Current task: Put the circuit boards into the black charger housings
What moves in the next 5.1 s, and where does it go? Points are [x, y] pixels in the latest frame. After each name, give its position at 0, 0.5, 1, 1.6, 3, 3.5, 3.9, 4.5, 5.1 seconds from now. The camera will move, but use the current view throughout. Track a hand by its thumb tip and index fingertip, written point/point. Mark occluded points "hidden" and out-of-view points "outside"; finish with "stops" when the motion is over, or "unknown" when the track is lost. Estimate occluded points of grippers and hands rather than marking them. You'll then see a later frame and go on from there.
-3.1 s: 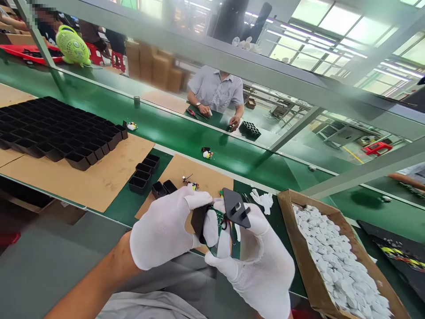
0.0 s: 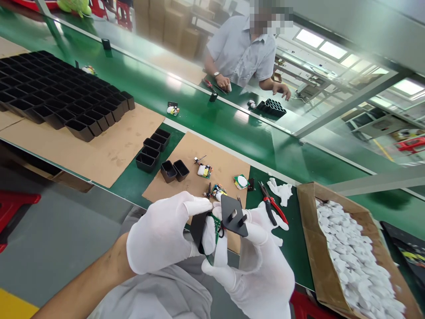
black charger housing: [199, 230] [201, 231] [195, 226] [187, 207] hidden hidden hidden [194, 202] [207, 210]
circuit board with black plug cap: hidden [205, 229] [199, 225] [188, 204] hidden hidden hidden [194, 199] [203, 185]
circuit board with black plug cap: [173, 110] [173, 110] [173, 110] [173, 110] hidden hidden [174, 93] [193, 146] [190, 148]
left hand: [201, 224]/[214, 206] [204, 237]/[205, 206] [198, 229]/[198, 207] [192, 207]/[183, 191] [144, 72]/[139, 65] unknown

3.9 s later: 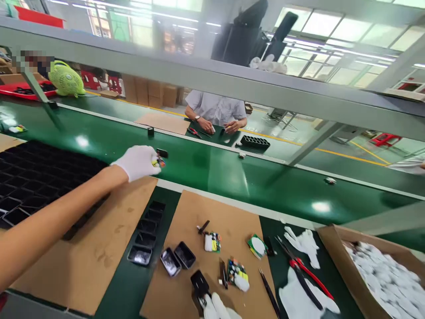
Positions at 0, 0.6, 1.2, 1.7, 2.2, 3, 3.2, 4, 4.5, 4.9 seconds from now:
black charger housing: hidden [202, 313] outside outside outside [197, 315] stops
circuit board with black plug cap: hidden [202, 307] [208, 286] [212, 287] [224, 293] [198, 306] [197, 307] [196, 305] [199, 312] [197, 310]
circuit board with black plug cap: [159, 160] [187, 218] stops
left hand: [160, 170]/[153, 166] [188, 247]/[185, 229] outside/[210, 306] outside outside/[206, 318] outside/[183, 294] outside/[182, 294] outside/[182, 294] outside/[186, 301] [192, 316]/[184, 300]

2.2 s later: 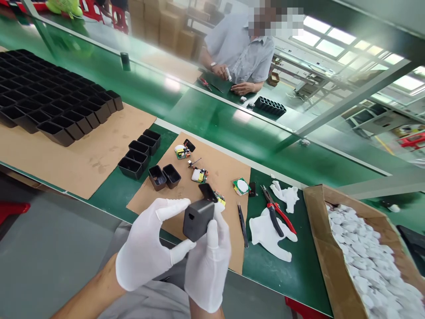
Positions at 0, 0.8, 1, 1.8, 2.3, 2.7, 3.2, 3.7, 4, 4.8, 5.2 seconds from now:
black charger housing: [198, 221] [181, 213] [180, 214] [180, 215] [181, 217] [180, 216] [181, 218] [188, 228] [188, 231] [181, 213] [185, 223]
circuit board with black plug cap: [208, 193] [182, 208] [181, 209] [181, 210] [183, 213] [181, 212] [190, 197] [181, 193] [182, 193] [184, 206] [186, 217]
left hand: [185, 229]/[187, 203] [165, 221]/[171, 198] [165, 221]/[170, 198] [166, 221]/[170, 198] [174, 222]/[173, 204] [176, 217]/[171, 204] [176, 225]/[176, 198] [184, 233]/[188, 204] [185, 231]/[185, 207] [176, 208]/[176, 207] [177, 213]/[174, 205]

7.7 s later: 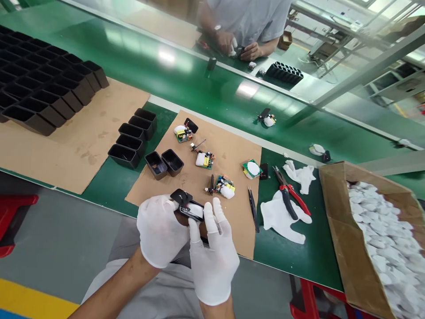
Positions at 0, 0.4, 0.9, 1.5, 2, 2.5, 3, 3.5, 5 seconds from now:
black charger housing: [191, 214] [190, 213] [191, 214] [192, 209] [195, 206] [191, 206] stops
circuit board with black plug cap: [193, 209] [193, 209] [194, 209] [196, 205] [196, 204] [196, 201] [195, 198] stops
left hand: [183, 207]/[178, 206] [186, 207]/[178, 207] [187, 207]/[178, 208] [190, 208]/[181, 196] [191, 208]/[181, 202] [186, 202]/[184, 197] [190, 204]/[185, 197] [187, 201]/[187, 193] [187, 200]/[189, 198]
right hand: [198, 216]/[206, 202] [197, 217]/[210, 204] [198, 216]/[211, 207] [203, 210]/[207, 198] [191, 189]/[185, 193] [186, 206]/[192, 202] [198, 211]/[191, 203] stops

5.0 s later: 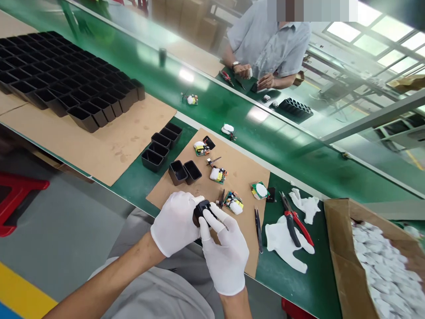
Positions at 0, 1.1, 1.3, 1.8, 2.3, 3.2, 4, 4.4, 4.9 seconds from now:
black charger housing: [201, 214] [199, 219] [212, 223] [196, 217] [207, 221] hidden [243, 187] [262, 171] [263, 147]
circuit board with black plug cap: [205, 208] [202, 214] [216, 215] [200, 211] [214, 216] hidden [253, 186] [269, 172] [267, 145]
left hand: [199, 209]/[201, 208] [192, 226]/[199, 201] [182, 213]/[183, 188] [189, 217]/[195, 203] [184, 206]/[190, 196] [176, 197]/[183, 191] [230, 194]/[238, 179] [237, 181]/[253, 167] [249, 156]/[250, 145]

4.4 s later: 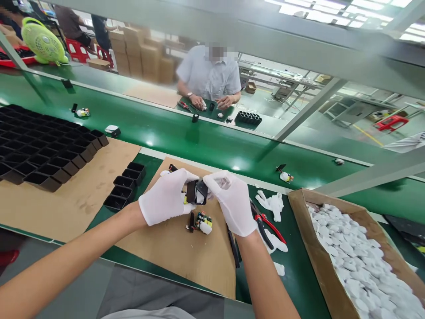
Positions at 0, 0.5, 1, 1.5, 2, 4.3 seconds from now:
black charger housing: [195, 192] [206, 166] [186, 144] [168, 143] stops
circuit board with black plug cap: [201, 191] [210, 163] [187, 139] [169, 139] stops
black charger housing: [143, 207] [143, 207] [143, 207] [143, 207] [143, 207] [150, 272]
circuit board with black plug cap: [184, 196] [184, 196] [184, 196] [184, 196] [185, 194] [173, 269]
left hand: [191, 200]/[199, 185] [204, 172]/[202, 163] [191, 139]/[187, 136] unknown
right hand: [206, 175]/[208, 182] [209, 180]/[213, 168] [207, 192]/[206, 189] unknown

